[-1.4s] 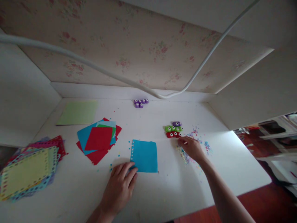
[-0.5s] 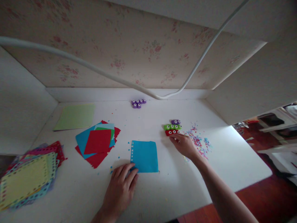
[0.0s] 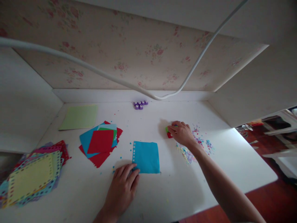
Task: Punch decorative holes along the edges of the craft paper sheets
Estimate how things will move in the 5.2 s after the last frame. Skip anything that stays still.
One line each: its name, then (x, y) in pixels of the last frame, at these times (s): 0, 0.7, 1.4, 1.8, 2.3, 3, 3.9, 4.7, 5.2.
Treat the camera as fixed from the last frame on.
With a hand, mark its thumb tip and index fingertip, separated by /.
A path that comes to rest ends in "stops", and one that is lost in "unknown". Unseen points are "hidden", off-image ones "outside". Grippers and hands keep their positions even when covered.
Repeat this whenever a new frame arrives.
blue paper sheet with punched edge: (146, 157) (146, 157) (146, 157) (146, 157) (146, 157) (147, 156) (152, 159) (151, 164) (150, 164)
small purple craft punch: (141, 107) (141, 107) (141, 107) (141, 107) (143, 115) (135, 168) (129, 164) (130, 162) (130, 161)
left hand: (136, 176)/(140, 171) (136, 176)/(140, 171) (137, 176)/(141, 171) (137, 177)/(142, 172) (137, 175)/(141, 169) (136, 172)/(134, 159) (129, 167)/(130, 159) (131, 166)/(130, 158) (131, 165)/(130, 158)
right hand: (170, 128)/(167, 129) (179, 125)/(176, 124) (182, 122)/(179, 122) (145, 114)/(143, 108) (142, 115)/(142, 114) (142, 159)/(138, 149) (155, 153)/(156, 157) (154, 158)/(155, 162) (153, 158)/(155, 162)

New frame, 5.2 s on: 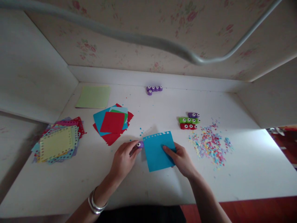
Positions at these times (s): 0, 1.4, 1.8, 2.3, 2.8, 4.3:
blue paper sheet with punched edge: (160, 151) (155, 153) stops
small purple craft punch: (140, 145) (141, 146) (141, 146) (141, 145) (141, 146) (129, 146)
left hand: (140, 149)/(139, 142) (139, 150)/(140, 143) (138, 150)/(140, 143) (138, 150)/(140, 142) (138, 149)/(140, 141) (130, 147)/(131, 143)
right hand: (164, 146)/(164, 150) (159, 154)/(159, 141) (157, 155)/(155, 143) stops

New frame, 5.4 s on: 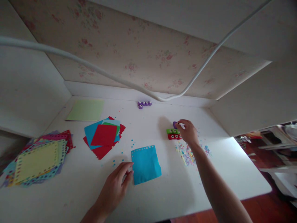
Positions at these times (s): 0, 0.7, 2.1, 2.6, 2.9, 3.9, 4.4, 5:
blue paper sheet with punched edge: (146, 164) (146, 164) (152, 156) (150, 157) (151, 157) (150, 157) (147, 160) (147, 160)
small purple craft punch: (141, 107) (141, 107) (134, 148) (135, 149) (135, 149) (136, 150) stops
left hand: (132, 172)/(134, 166) (135, 138)/(136, 138) (133, 150)/(136, 145) (134, 152)/(136, 146) (134, 152)/(136, 146) (135, 153)/(137, 147) (136, 158)/(137, 151) (135, 157)/(137, 150)

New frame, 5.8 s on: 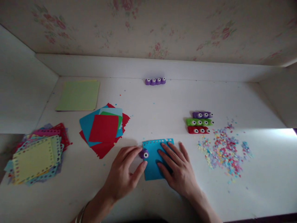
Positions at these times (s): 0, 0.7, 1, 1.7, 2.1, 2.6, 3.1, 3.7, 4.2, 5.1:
small purple craft punch: (144, 154) (145, 153) (146, 154) (146, 156) (145, 161) (143, 153) (144, 158) (145, 158) (142, 157) (134, 164)
left hand: (143, 160)/(144, 149) (144, 151)/(145, 155) (143, 152)/(144, 156) (146, 153)/(145, 157) (149, 155)/(147, 162) (153, 158)/(147, 151) (155, 160)/(146, 154) (156, 158)/(149, 152) (144, 161)/(146, 152) (132, 172)/(134, 155)
right hand: (162, 163)/(158, 152) (161, 164)/(158, 153) (160, 167)/(158, 155) (161, 169)/(158, 157) unknown

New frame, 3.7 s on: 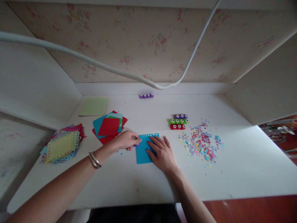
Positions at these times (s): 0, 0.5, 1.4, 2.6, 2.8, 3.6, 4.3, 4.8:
small purple craft punch: (136, 143) (135, 143) (128, 144) (126, 144) (126, 145) (128, 147) stops
left hand: (143, 141)/(140, 141) (136, 145)/(138, 140) (126, 145)/(129, 141) (122, 145)/(125, 142) (123, 145)/(126, 142) (125, 147)/(129, 141) (127, 153)/(130, 146) (128, 147)/(130, 148)

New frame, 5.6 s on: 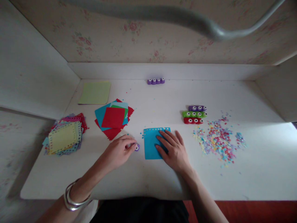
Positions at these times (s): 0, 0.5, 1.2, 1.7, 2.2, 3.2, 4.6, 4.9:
small purple craft punch: (137, 147) (138, 148) (137, 152) (136, 151) (137, 151) (134, 153) (131, 152) (131, 153)
left hand: (137, 145)/(140, 145) (140, 147)/(141, 147) (141, 155)/(140, 148) (136, 153)/(141, 147) (136, 152)/(141, 147) (132, 153)/(137, 155) (129, 153)/(133, 156) (129, 153)/(133, 156)

